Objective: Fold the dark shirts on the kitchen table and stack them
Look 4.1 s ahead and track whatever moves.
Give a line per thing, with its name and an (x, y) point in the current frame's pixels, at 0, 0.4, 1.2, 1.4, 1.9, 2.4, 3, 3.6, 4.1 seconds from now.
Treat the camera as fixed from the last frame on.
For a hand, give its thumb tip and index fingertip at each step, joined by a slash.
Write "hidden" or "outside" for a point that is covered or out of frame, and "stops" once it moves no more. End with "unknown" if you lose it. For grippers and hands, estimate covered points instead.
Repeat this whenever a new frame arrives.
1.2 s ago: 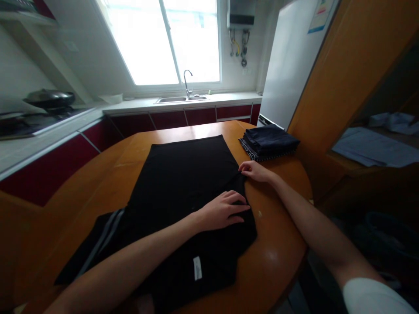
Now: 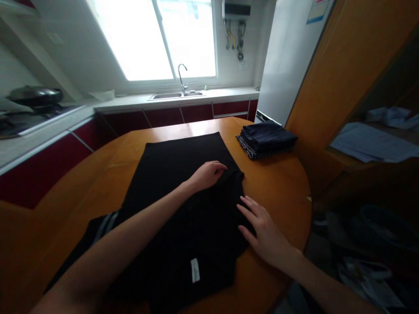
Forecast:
left hand: (224, 171)/(230, 171) (247, 176)/(239, 175) (239, 179)/(237, 175) (241, 170)/(243, 165) (246, 188)/(247, 171) (249, 198)/(246, 176) (237, 166)/(234, 158) (215, 204)/(222, 201) (216, 203)/(221, 200)
right hand: (243, 226)/(235, 207) (256, 226)/(250, 227) (261, 231)/(257, 234) (260, 230)/(255, 233) (263, 239)/(255, 239) (260, 228)/(256, 230) (261, 233)/(253, 234) (236, 170)/(236, 172) (237, 172)/(235, 173)

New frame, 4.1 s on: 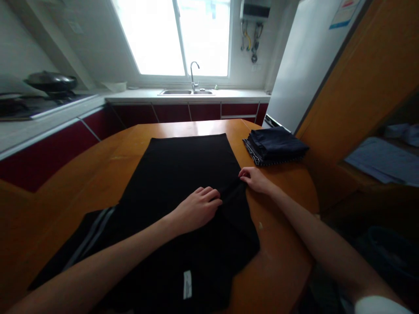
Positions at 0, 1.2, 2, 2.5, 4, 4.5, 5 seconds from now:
left hand: (216, 209)/(222, 207) (260, 238)/(258, 236) (240, 211)/(242, 195) (228, 206)/(225, 186) (229, 205)/(229, 184) (246, 272)/(269, 243) (249, 268)/(268, 250)
right hand: (240, 178)/(238, 178) (239, 177)/(238, 178) (239, 173)/(230, 167) (247, 170)/(250, 161) (243, 179)/(245, 181) (243, 178)/(245, 181) (251, 170)/(246, 170)

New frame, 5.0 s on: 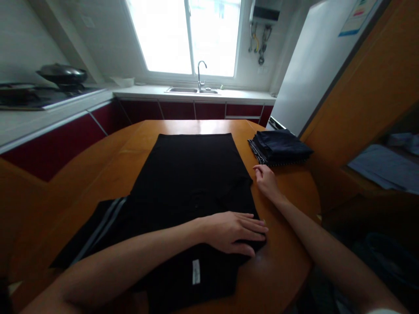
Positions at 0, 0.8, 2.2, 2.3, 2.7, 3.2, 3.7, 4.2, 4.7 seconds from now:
left hand: (254, 259)/(273, 244) (249, 250)/(266, 231) (235, 200)/(235, 183) (235, 200)/(235, 183) (231, 198)/(236, 183) (232, 197)/(236, 183) (211, 186)/(213, 174) (87, 238)/(81, 226) (91, 250)/(70, 260)
right hand: (256, 169)/(251, 169) (243, 187)/(240, 172) (248, 175)/(247, 167) (248, 174)/(246, 166) (239, 193)/(236, 177) (251, 248)/(235, 222) (239, 188)/(238, 173) (221, 195)/(221, 181) (225, 194)/(224, 181)

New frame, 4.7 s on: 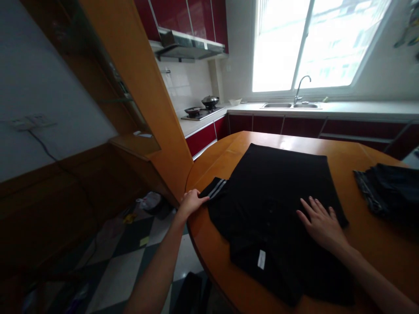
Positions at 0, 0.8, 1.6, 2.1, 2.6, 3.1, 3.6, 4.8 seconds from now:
left hand: (208, 197)/(200, 196) (235, 178)/(236, 178) (224, 220)/(223, 210) (215, 217)/(220, 219) (238, 217)/(242, 197) (232, 178)/(233, 178) (226, 172)/(228, 175) (217, 217)/(217, 222)
right hand: (300, 212)/(302, 200) (249, 187)/(247, 184) (252, 196)/(247, 189) stops

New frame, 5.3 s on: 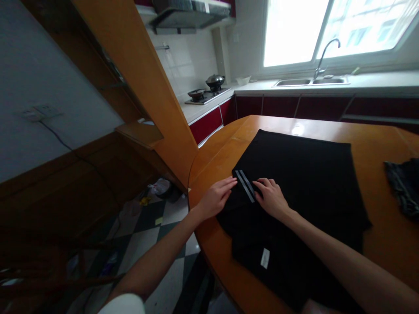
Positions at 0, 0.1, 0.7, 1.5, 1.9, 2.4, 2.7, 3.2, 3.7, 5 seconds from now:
black polo shirt with striped cuffs: (288, 194) (288, 194) (283, 197) (279, 195) stops
left hand: (231, 191)/(238, 183) (239, 200)/(245, 186) (251, 188)/(256, 175) (254, 181)/(255, 168) (265, 175)/(266, 166) (268, 184)/(275, 179) (268, 186)/(274, 183) (267, 183)/(272, 182) (262, 185)/(269, 184) (256, 177)/(262, 176)
right hand: (256, 191)/(252, 182) (256, 191)/(252, 182) (301, 170)/(294, 161) (309, 206)/(320, 191) (327, 202)/(337, 191) (353, 202)/(345, 191) (351, 203)/(343, 193) (351, 204)/(344, 195) (346, 207)/(339, 197) (350, 210)/(345, 197)

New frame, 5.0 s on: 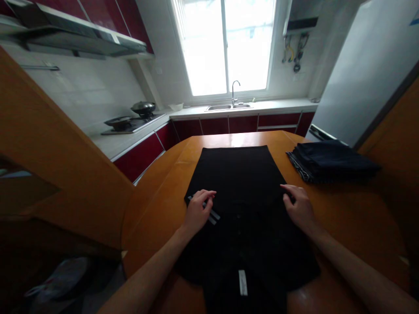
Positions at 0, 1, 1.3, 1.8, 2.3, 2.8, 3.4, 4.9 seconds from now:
left hand: (212, 197)/(218, 194) (212, 199)/(218, 197) (210, 197)/(216, 195) (212, 199)/(219, 197) (213, 199)/(219, 196) (206, 199)/(208, 188) (218, 205)/(207, 190) (190, 190)/(192, 186)
right hand: (285, 194)/(279, 185) (284, 193)/(280, 186) (281, 190)/(275, 183) (285, 194)/(281, 187) (283, 193)/(278, 185) (275, 195)/(273, 183) (263, 208)/(267, 191) (300, 186)/(293, 183)

